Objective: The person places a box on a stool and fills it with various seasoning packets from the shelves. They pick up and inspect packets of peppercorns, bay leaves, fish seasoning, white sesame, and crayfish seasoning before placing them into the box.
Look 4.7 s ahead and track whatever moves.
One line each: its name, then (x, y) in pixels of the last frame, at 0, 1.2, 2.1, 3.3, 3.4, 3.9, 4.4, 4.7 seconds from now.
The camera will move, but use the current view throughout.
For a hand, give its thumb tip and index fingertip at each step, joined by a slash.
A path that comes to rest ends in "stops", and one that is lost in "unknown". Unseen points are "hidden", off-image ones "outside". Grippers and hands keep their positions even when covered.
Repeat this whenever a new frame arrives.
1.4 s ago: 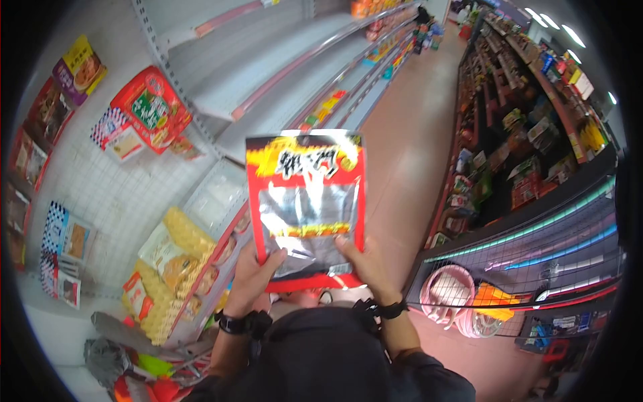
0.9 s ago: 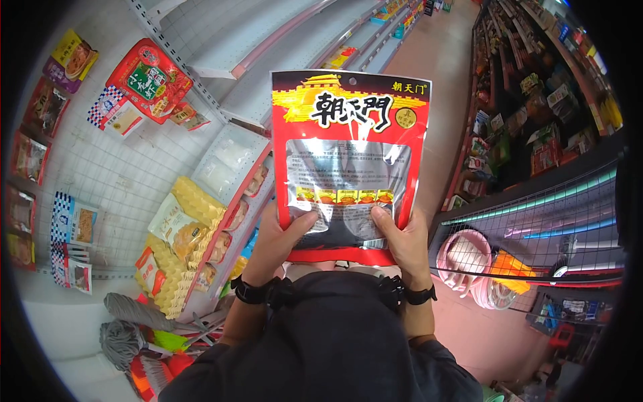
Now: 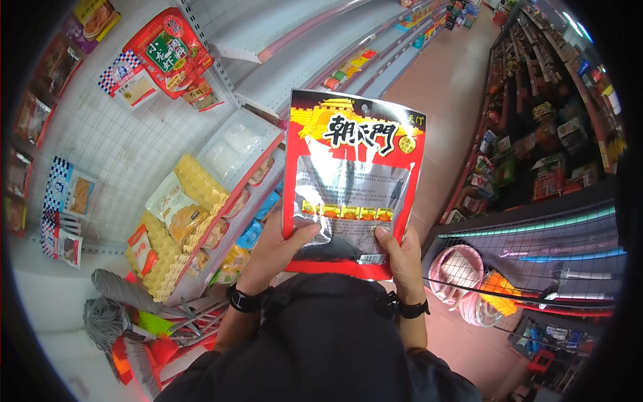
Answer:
red and black seasoning packet with clear window: (351, 184) (338, 151) (335, 135) hidden hidden hidden hidden hidden
left hand: (316, 228)/(315, 215) (287, 193)/(276, 162) (250, 179)/(245, 144) (260, 239)/(264, 236) (259, 240)/(264, 236) (153, 155)/(161, 151) (129, 113)/(119, 109) (122, 114)/(118, 106)
right hand: (378, 228)/(373, 219) (376, 214)/(372, 189) (343, 205)/(351, 188) (297, 256)/(299, 258) (297, 254)/(296, 254) (204, 182)/(200, 180) (142, 101)/(148, 78) (131, 93)/(137, 84)

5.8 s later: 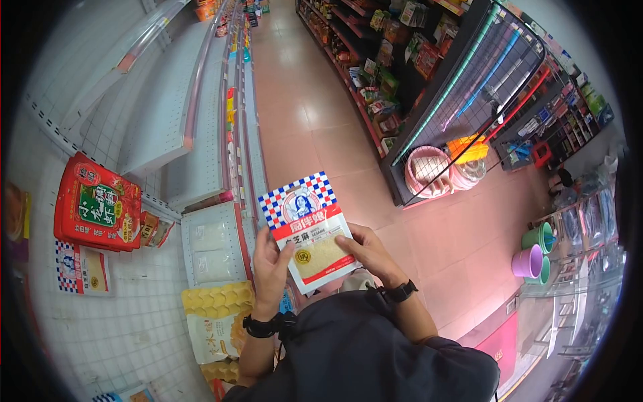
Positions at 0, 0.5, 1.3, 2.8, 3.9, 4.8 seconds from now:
checkered white sesame packet: (309, 231) (354, 176) (327, 210) (357, 206) (325, 293) (302, 241)
left hand: (292, 245)/(279, 222) (350, 226)/(347, 210) (357, 228)/(339, 216) (373, 231)/(370, 221) (326, 301)/(326, 298) (254, 259)/(258, 254)
right hand: (338, 236)/(329, 230) (386, 187)/(373, 183) (396, 203)/(386, 194) (411, 210)/(397, 208) (337, 275)/(333, 275) (304, 267)/(301, 266)

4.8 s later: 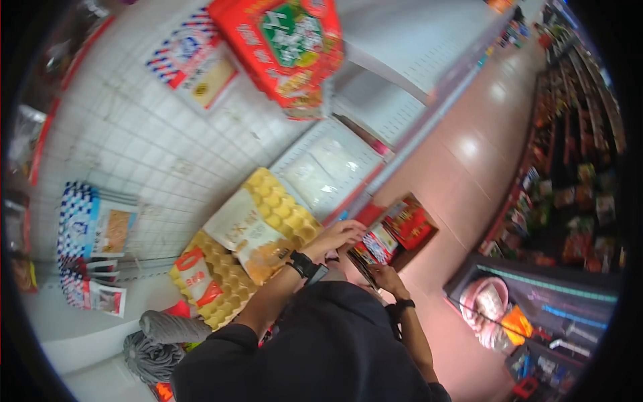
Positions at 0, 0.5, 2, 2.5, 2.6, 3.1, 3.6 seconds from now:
checkered white sesame packet: (193, 62) (194, 61) (464, 303) (436, 309) (420, 305) (396, 275) (386, 263)
left hand: (356, 231)/(361, 229) (197, 105)/(176, 99) (452, 304)/(453, 292) (430, 311)/(422, 306) (410, 305)/(403, 300) (386, 276)/(382, 278) (381, 264)/(381, 254)
right hand: (370, 271)/(368, 266) (217, 160)/(201, 126) (457, 309)/(450, 306) (434, 311)/(430, 303) (422, 306)/(418, 301) (400, 280)/(398, 276) (393, 272)/(391, 259)

